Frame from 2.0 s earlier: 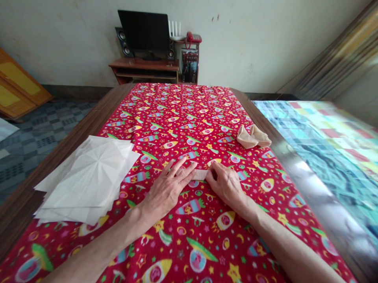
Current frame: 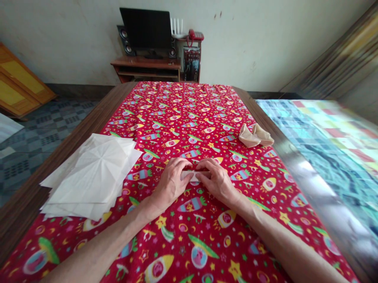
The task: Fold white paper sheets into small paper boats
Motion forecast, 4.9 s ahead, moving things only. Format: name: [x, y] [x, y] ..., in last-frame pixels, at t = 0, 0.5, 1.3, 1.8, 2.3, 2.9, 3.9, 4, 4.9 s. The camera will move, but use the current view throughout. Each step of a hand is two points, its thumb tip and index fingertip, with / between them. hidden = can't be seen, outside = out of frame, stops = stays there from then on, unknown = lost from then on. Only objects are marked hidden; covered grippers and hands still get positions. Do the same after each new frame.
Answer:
folded white paper boat: [194, 177] [194, 176] [198, 177] [199, 174] [194, 176] [195, 178] [191, 168] stops
left hand: [191, 172]/[193, 168] [189, 191]/[198, 176] [192, 191]/[200, 175] [192, 191]/[196, 174] [177, 188]/[185, 176] [190, 178]/[185, 179] [191, 173]/[188, 182] [192, 175]/[188, 182] [184, 167]/[187, 148]
right hand: [198, 173]/[195, 172] [201, 185]/[192, 176] [208, 191]/[199, 175] [203, 196]/[193, 181] [210, 195]/[202, 184] [207, 185]/[203, 183] [193, 193]/[193, 186] [200, 183]/[198, 175] [201, 169]/[202, 170]

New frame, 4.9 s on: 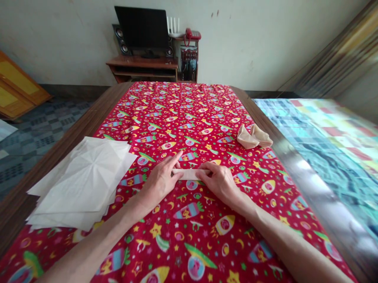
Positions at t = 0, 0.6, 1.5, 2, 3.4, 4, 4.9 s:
folded white paper boat: [189, 175] [191, 175] [193, 174] [193, 177] [198, 174] stops
left hand: [181, 170]/[184, 150] [179, 192]/[188, 176] [186, 177]/[190, 169] [189, 180]/[192, 170] [193, 185]/[194, 174] [192, 185]/[195, 174] [189, 180]/[189, 184]
right hand: [198, 172]/[199, 173] [203, 185]/[195, 177] [204, 179]/[199, 177] [208, 185]/[198, 179] [201, 181]/[193, 177] [202, 181]/[199, 189] [198, 186]/[198, 181]

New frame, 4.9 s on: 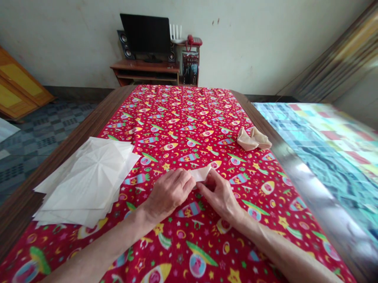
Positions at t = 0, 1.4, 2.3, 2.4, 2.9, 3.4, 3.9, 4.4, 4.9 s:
folded white paper boat: [200, 174] [194, 177] [193, 178] [192, 175] [188, 173] [193, 188] [194, 190] [195, 190] [194, 185]
left hand: [191, 180]/[191, 183] [180, 177]/[187, 173] [182, 175]/[187, 178] [183, 175]/[187, 170] [185, 177]/[188, 169] [188, 181]/[191, 176] [188, 187]/[193, 171] [189, 187]/[193, 169] [194, 181]/[193, 170]
right hand: [199, 186]/[200, 181] [211, 183]/[201, 180] [209, 183]/[199, 180] [209, 184]/[199, 179] [202, 194]/[193, 187] [198, 180]/[203, 193] [200, 184]/[207, 196] [200, 183]/[206, 193] [199, 191]/[194, 186]

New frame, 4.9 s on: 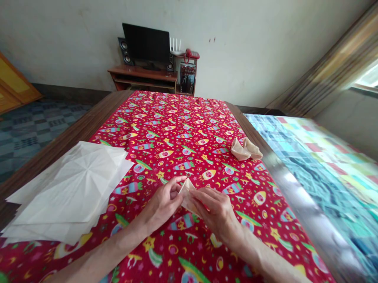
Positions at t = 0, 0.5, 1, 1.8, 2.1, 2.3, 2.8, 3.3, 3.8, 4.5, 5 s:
folded white paper boat: [189, 195] [237, 153] [241, 148] [239, 150] [235, 151] [233, 151] [238, 147] [236, 148] [239, 149] stops
left hand: [189, 191]/[188, 179] [185, 189]/[188, 182] [183, 190]/[190, 190] [183, 191]/[190, 192] [183, 191]/[190, 192] [183, 191]/[191, 192] [183, 191]/[191, 193] [183, 192]/[191, 194] [182, 192]/[191, 193] [94, 210]/[97, 186] [91, 205]/[91, 185]
right hand: [194, 202]/[188, 197] [241, 154]/[238, 151] [249, 143]/[246, 144] [244, 148]/[242, 148] [238, 149]/[237, 151] [235, 150]/[236, 154] [240, 144]/[241, 148] [239, 144]/[240, 147] [228, 156]/[227, 160] [199, 189]/[204, 195] [200, 189]/[205, 196]

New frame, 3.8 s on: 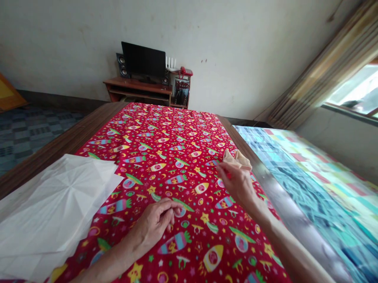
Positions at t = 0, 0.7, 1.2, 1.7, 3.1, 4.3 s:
creased white paper sheet: [69, 187] [69, 187] [66, 190] [66, 193] [170, 212] [172, 204]
left hand: [174, 208]/[184, 209] [73, 235]/[79, 205] [70, 229]/[73, 205] [45, 237]/[59, 232] [140, 239]/[161, 227] [152, 214]/[150, 223]
right hand: [219, 169]/[219, 173] [192, 204]/[197, 210] [193, 204]/[198, 211] [193, 204]/[198, 212] [194, 227]/[183, 222] [191, 200]/[197, 211]

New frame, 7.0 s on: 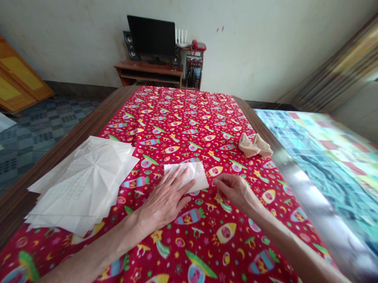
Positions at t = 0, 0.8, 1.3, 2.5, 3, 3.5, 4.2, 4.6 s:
creased white paper sheet: [188, 176] [187, 177] [185, 178] [185, 179] [185, 175] [183, 183] [186, 179] [186, 178]
left hand: [189, 197]/[197, 181] [188, 206]/[199, 191] [176, 206]/[190, 194] [173, 199]/[176, 179] [164, 193]/[178, 184] [166, 186]/[177, 178] [173, 189]/[177, 191] [176, 180]/[171, 185]
right hand: [213, 179]/[215, 191] [204, 194]/[200, 181] [201, 205]/[197, 181] [204, 198]/[196, 190] [186, 196]/[180, 191] [196, 195]/[186, 191] [200, 193]/[200, 197] [199, 182]/[206, 193]

